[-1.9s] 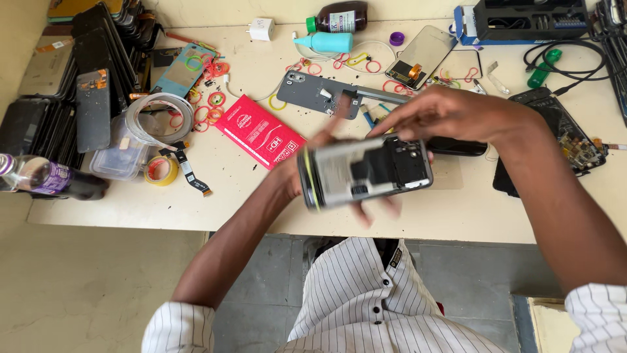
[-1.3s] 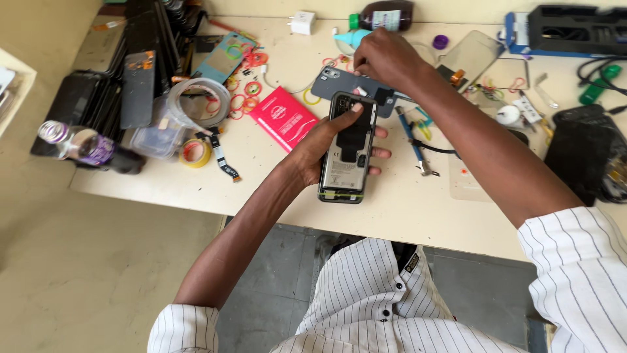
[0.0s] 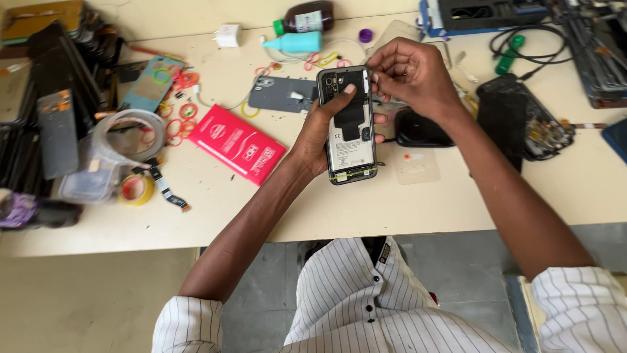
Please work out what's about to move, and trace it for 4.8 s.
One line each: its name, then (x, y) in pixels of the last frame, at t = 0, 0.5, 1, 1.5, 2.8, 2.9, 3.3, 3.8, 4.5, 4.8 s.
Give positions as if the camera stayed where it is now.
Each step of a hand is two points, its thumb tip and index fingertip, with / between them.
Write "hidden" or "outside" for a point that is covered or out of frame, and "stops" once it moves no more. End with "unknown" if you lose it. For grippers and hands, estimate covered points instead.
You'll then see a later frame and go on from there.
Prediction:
smartphone with exposed battery: (348, 126) (328, 127) (339, 141) (348, 168) (329, 172) (327, 171) (319, 138) (377, 121) (313, 127) (320, 124)
pink rubber band: (375, 82) (364, 82) (381, 94) (371, 132) (360, 140) (356, 137) (362, 120) (360, 115) (356, 108) (361, 99)
left hand: (352, 86)/(370, 87) (312, 84)/(353, 76) (345, 97)/(363, 108) (379, 145)/(375, 117) (375, 158)/(369, 160) (370, 152)/(366, 154) (333, 89)/(338, 106) (367, 147)/(368, 103) (338, 116)/(335, 77) (342, 114)/(338, 72)
right hand: (378, 80)/(373, 65) (377, 89)/(370, 89) (406, 84)/(391, 63) (365, 153)/(363, 125) (378, 149)/(365, 147) (375, 158)/(364, 150) (470, 111)/(405, 144) (426, 48)/(377, 80) (359, 116)/(361, 93) (371, 106)/(375, 84)

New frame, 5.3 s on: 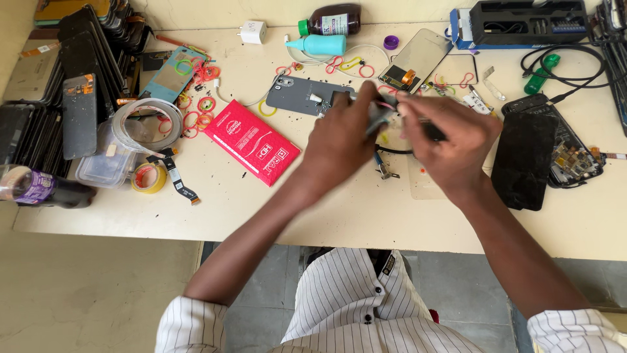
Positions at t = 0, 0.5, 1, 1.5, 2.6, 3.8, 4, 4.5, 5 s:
smartphone with exposed battery: (375, 123) (359, 145) (359, 143) (354, 133) (223, 172) (259, 158) (298, 130) (336, 117) (335, 115)
pink rubber band: (387, 105) (380, 98) (359, 93) (342, 85) (208, 131) (266, 109) (304, 85) (337, 76) (335, 73)
bunch of red rubber bands: (208, 73) (208, 73) (208, 73) (208, 73) (195, 81) (286, 73) (362, 78) (389, 95) (383, 83)
left hand: (379, 134)/(375, 94) (387, 118)/(395, 117) (372, 106)/(385, 104) (346, 94)/(358, 98) (219, 151)/(238, 146) (262, 131)/(291, 133) (308, 101)/(325, 106) (341, 106)/(363, 99) (345, 98)/(352, 99)
right hand: (408, 103)/(407, 87) (410, 108)/(412, 96) (401, 108)/(397, 90) (376, 111)/(367, 89) (194, 63)/(188, 65) (294, 68)/(288, 61) (365, 71)/(360, 63) (397, 77)/(381, 71) (367, 82)/(366, 74)

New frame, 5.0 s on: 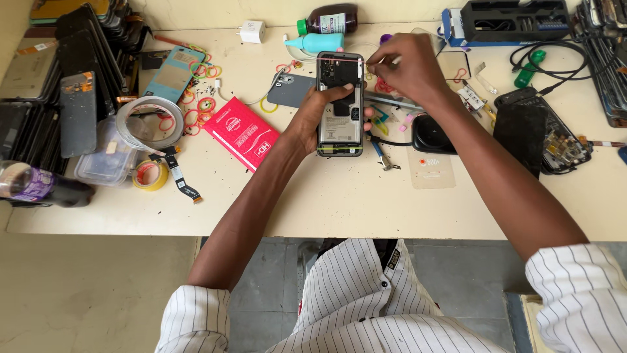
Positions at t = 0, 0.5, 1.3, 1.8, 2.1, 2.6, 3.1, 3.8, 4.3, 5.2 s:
smartphone with exposed battery: (340, 104) (352, 110) (348, 103) (374, 128) (378, 119) (381, 125) (374, 114) (393, 98) (373, 88) (360, 97)
pink rubber band: (340, 60) (354, 62) (347, 51) (391, 80) (404, 65) (414, 85) (396, 68) (393, 65) (391, 63) (367, 44)
yellow rubber band: (370, 71) (385, 75) (397, 76) (410, 79) (418, 81) (433, 84) (386, 109) hidden hidden (362, 83)
left hand: (351, 85)/(357, 87) (363, 92)/(373, 90) (347, 73)/(378, 76) (389, 129)/(392, 102) (378, 111)/(392, 90) (394, 130)/(395, 93) (389, 116)/(388, 108) (389, 121)/(397, 86) (351, 110)/(355, 81) (331, 79)/(381, 81)
right hand: (371, 70)/(370, 63) (387, 86)/(384, 81) (421, 65)/(412, 69) (410, 94)/(395, 81) (408, 81)/(395, 70) (458, 54)/(426, 57) (419, 121)/(399, 118) (523, 7)/(444, 50) (375, 171)/(370, 122) (395, 86)/(394, 81)

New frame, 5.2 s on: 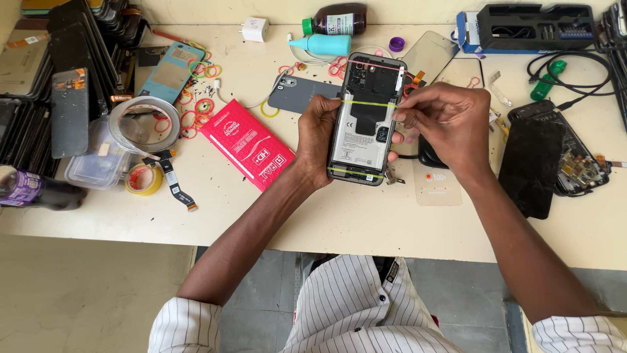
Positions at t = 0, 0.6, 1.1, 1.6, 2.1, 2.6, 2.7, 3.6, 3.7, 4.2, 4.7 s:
smartphone with exposed battery: (367, 119) (370, 117) (402, 187) (354, 130) (329, 121) (345, 120) (352, 123) (360, 121) (360, 121) (379, 139) (380, 140)
pink rubber band: (377, 65) (363, 65) (367, 222) (365, 175) (358, 157) (361, 166) (365, 173) (366, 177) (363, 178) (365, 192) (371, 195)
yellow rubber band: (370, 104) (371, 105) (400, 193) (356, 138) (336, 126) (352, 129) (358, 136) (364, 138) (362, 139) (377, 157) (377, 154)
pink rubber band: hidden hidden hidden hidden (352, 65) (372, 93) (383, 92) (401, 109) (433, 88) (427, 90) (431, 134)
left hand: (338, 99)/(390, 102) (339, 106)/(382, 103) (386, 118)/(427, 162) (347, 102)/(380, 109) (330, 106)/(342, 95) (352, 111)/(370, 100) (361, 116)/(377, 104) (371, 118)/(384, 107) (371, 118)/(385, 105) (395, 135)/(406, 126) (394, 134)/(408, 130)
right hand: (405, 108)/(404, 104) (407, 97)/(405, 82) (420, 142)/(403, 137) (401, 74)/(396, 64) (356, 65)/(358, 60) (377, 94)/(377, 87) (386, 101)/(381, 85) (423, 93)/(407, 98) (476, 73)/(463, 79) (453, 81)/(433, 69) (467, 63)/(414, 84)

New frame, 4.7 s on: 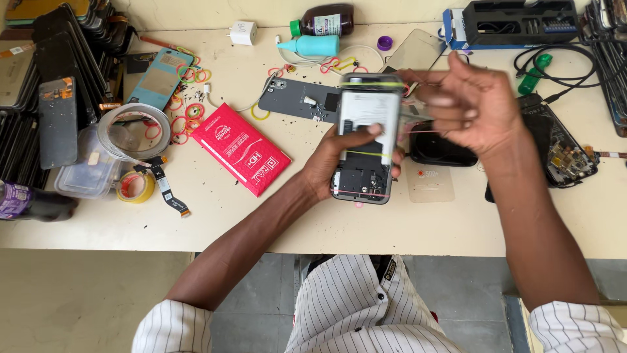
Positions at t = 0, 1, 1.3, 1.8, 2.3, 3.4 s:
smartphone with exposed battery: (367, 138) (371, 150) (384, 204) (358, 136) (353, 120) (385, 154)
pink rubber band: (361, 194) (335, 206) (331, 225) (338, 190) (373, 172) (443, 153)
yellow rubber band: (365, 153) (355, 168) (371, 216) (353, 153) (361, 134) (401, 154)
pink rubber band: (419, 130) (411, 172) (408, 185) (379, 120) (347, 98) (364, 159)
left hand: (381, 132)/(396, 128) (377, 131)/(400, 143) (408, 202)/(404, 218) (371, 123)/(381, 129) (339, 96)/(363, 98) (362, 109)/(420, 139)
right hand: (452, 58)/(400, 81) (425, 131)/(420, 120) (400, 146)/(397, 154) (421, 150)/(405, 140) (398, 102)/(381, 98) (408, 126)/(392, 113)

